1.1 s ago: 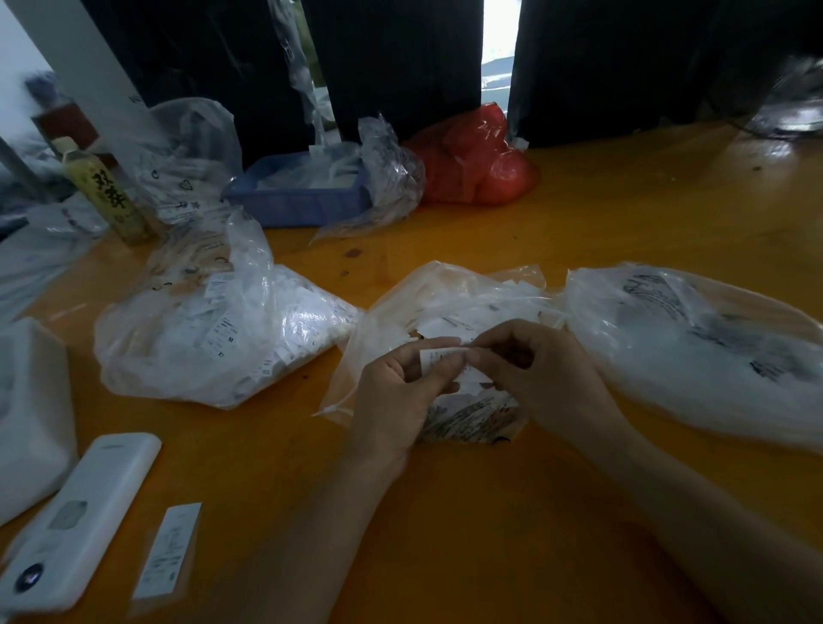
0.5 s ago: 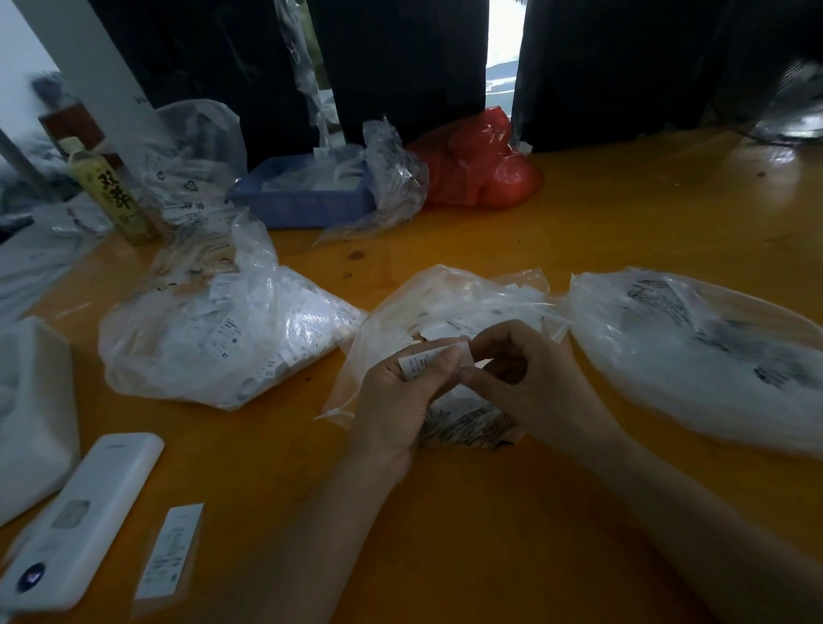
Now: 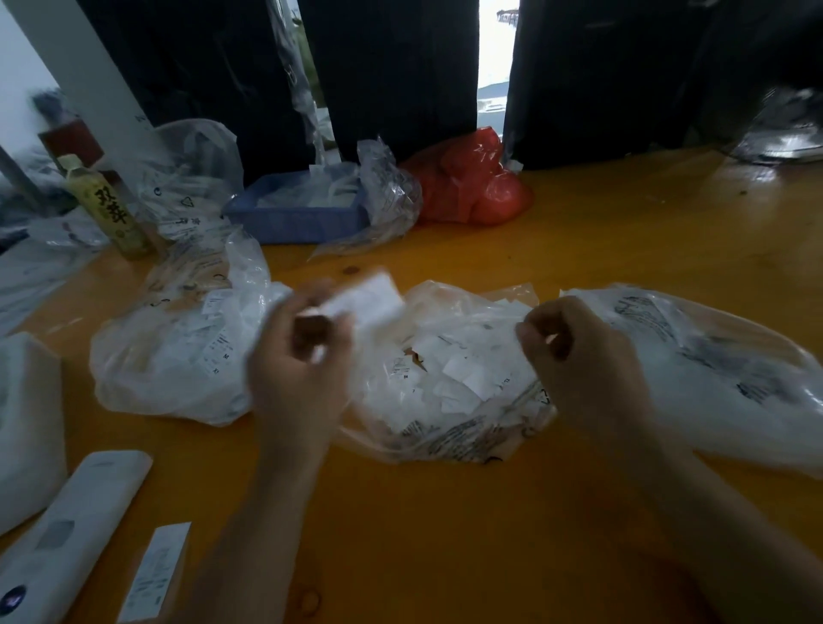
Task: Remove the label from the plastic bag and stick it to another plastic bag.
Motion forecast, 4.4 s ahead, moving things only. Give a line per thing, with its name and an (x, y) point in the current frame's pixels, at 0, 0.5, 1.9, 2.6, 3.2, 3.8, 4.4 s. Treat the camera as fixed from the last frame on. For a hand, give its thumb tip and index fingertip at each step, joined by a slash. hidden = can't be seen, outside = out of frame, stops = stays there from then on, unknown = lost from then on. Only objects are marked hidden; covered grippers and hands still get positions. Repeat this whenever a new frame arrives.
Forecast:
small clear plastic sleeve: hidden hidden (454, 364) (446, 363) (405, 363) (408, 363) (417, 363)
left hand: (341, 312)/(325, 279) (216, 346)/(215, 333) (437, 362)/(436, 354) (416, 351)/(428, 361) (403, 349)/(405, 352) (412, 360)/(411, 354) (417, 354)/(420, 348)
right hand: (520, 328)/(526, 322) (642, 355)/(624, 366) (475, 358)/(479, 324) (480, 351)/(479, 366) (482, 352)/(481, 358) (461, 363)/(464, 356) (473, 350)/(488, 357)

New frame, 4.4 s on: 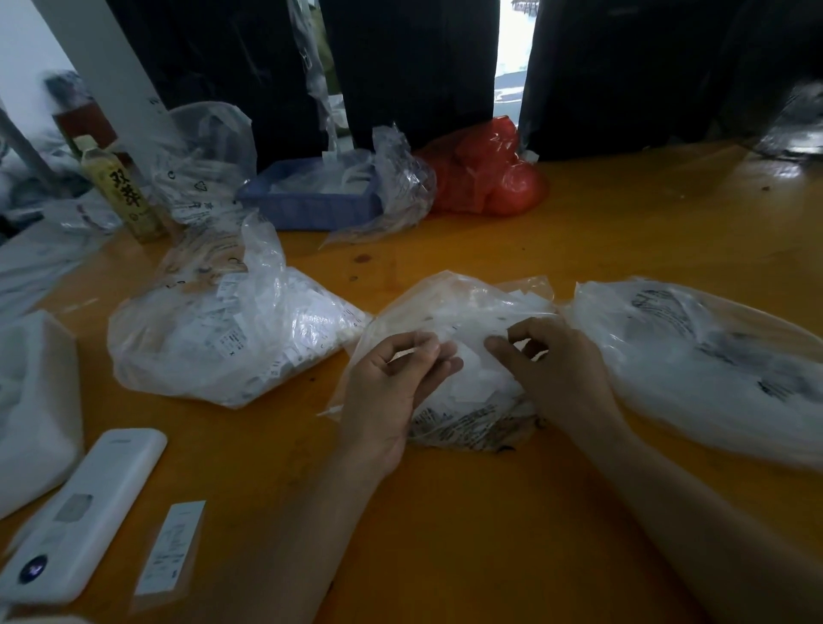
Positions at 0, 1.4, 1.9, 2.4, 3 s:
small clear plastic sleeve: (432, 351) (454, 367) (456, 368) (456, 373) (455, 365)
white printed label: hidden (507, 322) (487, 343) (480, 366) (466, 364)
left hand: (434, 341)/(435, 336) (459, 361)/(464, 356) (464, 358)/(469, 353) (468, 362)/(471, 355) (463, 356)/(465, 346)
right hand: (488, 339)/(504, 347) (510, 328)/(514, 332) (506, 336)/(500, 327) (489, 356)/(487, 325) (475, 363)/(469, 354)

